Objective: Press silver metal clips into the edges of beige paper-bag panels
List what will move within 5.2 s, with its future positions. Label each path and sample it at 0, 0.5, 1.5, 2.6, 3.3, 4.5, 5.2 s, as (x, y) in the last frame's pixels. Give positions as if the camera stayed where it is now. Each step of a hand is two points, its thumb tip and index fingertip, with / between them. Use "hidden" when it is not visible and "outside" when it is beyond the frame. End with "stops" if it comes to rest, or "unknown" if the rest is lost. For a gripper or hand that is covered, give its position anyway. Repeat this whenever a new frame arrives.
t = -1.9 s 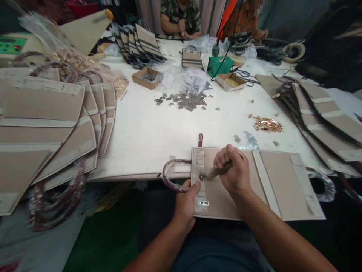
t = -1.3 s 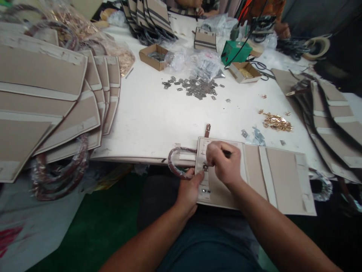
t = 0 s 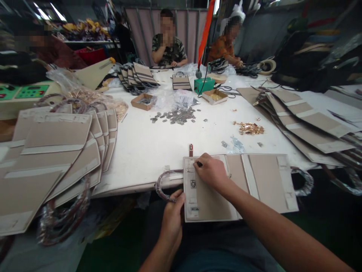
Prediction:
metal pressing tool with wrapped grip: (206, 168) (202, 171) (212, 162) (207, 172) (210, 173) (206, 153) (190, 146)
beige bag panel with handles: (239, 187) (242, 189) (236, 188) (231, 187) (230, 188) (235, 184) (229, 181)
left hand: (183, 194)/(181, 190) (192, 179)/(191, 164) (189, 178)/(187, 162) (194, 182)/(188, 163) (194, 181)/(188, 164) (191, 163)/(188, 164) (188, 163)/(186, 165)
right hand: (196, 163)/(197, 166) (196, 166)/(197, 167) (207, 157)/(206, 158) (192, 162)/(194, 163) (194, 165)/(195, 166) (207, 137)/(214, 151) (180, 137)/(190, 148)

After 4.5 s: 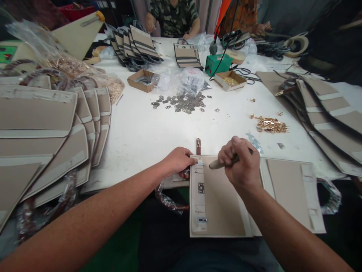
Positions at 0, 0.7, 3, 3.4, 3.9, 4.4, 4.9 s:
metal pressing tool with wrapped grip: (226, 159) (205, 148) outside outside (301, 130) (222, 171) (235, 193)
beige bag panel with handles: (255, 196) (259, 196) outside hidden hidden hidden (348, 113)
beige bag panel with handles: (20, 147) (20, 147) (20, 147) outside outside outside (133, 196)
right hand: (232, 138)/(237, 156) (192, 133)/(204, 148) outside unknown

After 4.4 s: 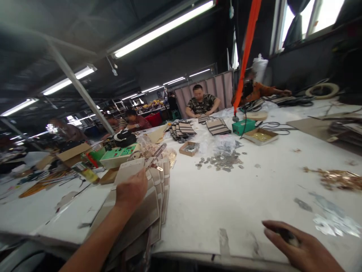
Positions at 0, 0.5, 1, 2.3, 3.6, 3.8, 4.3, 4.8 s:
metal pressing tool with wrapped grip: (287, 236) outside outside outside (286, 255) (293, 240) (334, 208) (338, 209)
beige bag panel with handles: (122, 208) (213, 256) (230, 265) (203, 268) (199, 251) (198, 259) stops
left hand: (144, 177)/(144, 172) outside/(269, 262) (263, 209)/(250, 222) (274, 261)/(265, 232) (269, 252)/(265, 225) (271, 253)/(264, 224) (276, 259)/(266, 227) (275, 258)/(265, 226)
right hand: (258, 232)/(256, 227) (298, 267)/(285, 264) outside outside (277, 251)/(268, 226) (281, 236)/(276, 222) (322, 212)/(327, 212) (333, 217)/(328, 215)

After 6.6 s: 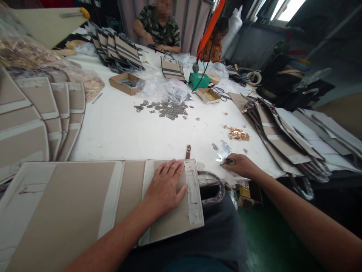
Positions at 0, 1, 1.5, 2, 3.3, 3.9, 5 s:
metal pressing tool with wrapped grip: (231, 162) (193, 158) (193, 158) (195, 161) (198, 161) (205, 195) (197, 196)
shiny silver metal clip: (221, 163) (186, 167) (185, 166) (187, 165) (191, 168) (194, 172) (194, 172)
left hand: (186, 185)/(185, 165) (187, 187)/(185, 165) (187, 187)/(185, 165) (186, 180)/(186, 166) (188, 172)/(188, 168) (191, 185)/(190, 168) (193, 185)/(190, 169)
right hand: (225, 166)/(225, 167) (190, 168)/(188, 168) (189, 167)/(190, 168) (189, 168)/(192, 169) (195, 167)/(193, 166) (197, 197)/(197, 195) (194, 195)/(197, 198)

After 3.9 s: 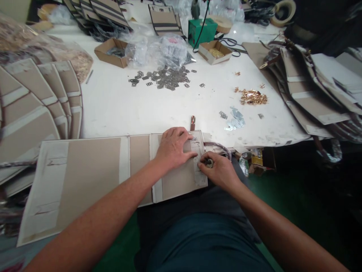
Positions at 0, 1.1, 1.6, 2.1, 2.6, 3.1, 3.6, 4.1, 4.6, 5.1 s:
metal pressing tool with wrapped grip: (209, 162) (201, 163) (206, 159) (201, 158) (227, 112) (228, 113) (234, 133) (207, 154) (208, 154) (206, 157)
dark square slotted metal plate: (223, 115) (223, 115) (223, 115) (223, 115) (219, 114) (222, 115) (216, 129) (195, 161) stops
right hand: (201, 164)/(201, 163) (197, 163)/(201, 165) (198, 160)/(202, 165) (197, 158)/(199, 163) (221, 113)/(222, 112) (220, 115)/(222, 113) (215, 129)/(216, 131) (196, 160)/(198, 162) (198, 160)/(199, 162) (197, 159)/(197, 156)

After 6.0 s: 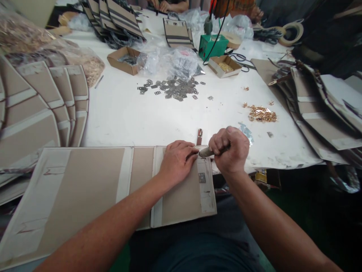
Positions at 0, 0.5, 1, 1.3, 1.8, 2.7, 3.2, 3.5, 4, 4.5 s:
metal pressing tool with wrapped grip: (215, 149) (210, 146) (204, 148) (197, 147) (203, 150) (231, 181) (230, 179) (227, 180) (226, 168) (214, 182)
beige bag panel with handles: (123, 187) (126, 189) (126, 191) (127, 192) (127, 191) (129, 192) (127, 189) stops
left hand: (197, 155)/(200, 153) (193, 149)/(187, 149) (193, 150)/(187, 149) (189, 146)/(186, 149) (190, 146)/(186, 149) (196, 217)/(206, 185) (197, 217)/(207, 181) (197, 217)/(206, 180) (197, 220)/(206, 182) (193, 220)/(203, 183)
right hand: (226, 126)/(227, 147) (202, 126)/(210, 147) (193, 129)/(204, 150) (184, 130)/(195, 151) (205, 130)/(211, 152) (235, 154)/(236, 172) (241, 156)/(240, 174) (227, 166)/(230, 183) (244, 146)/(241, 162) (210, 156)/(216, 178)

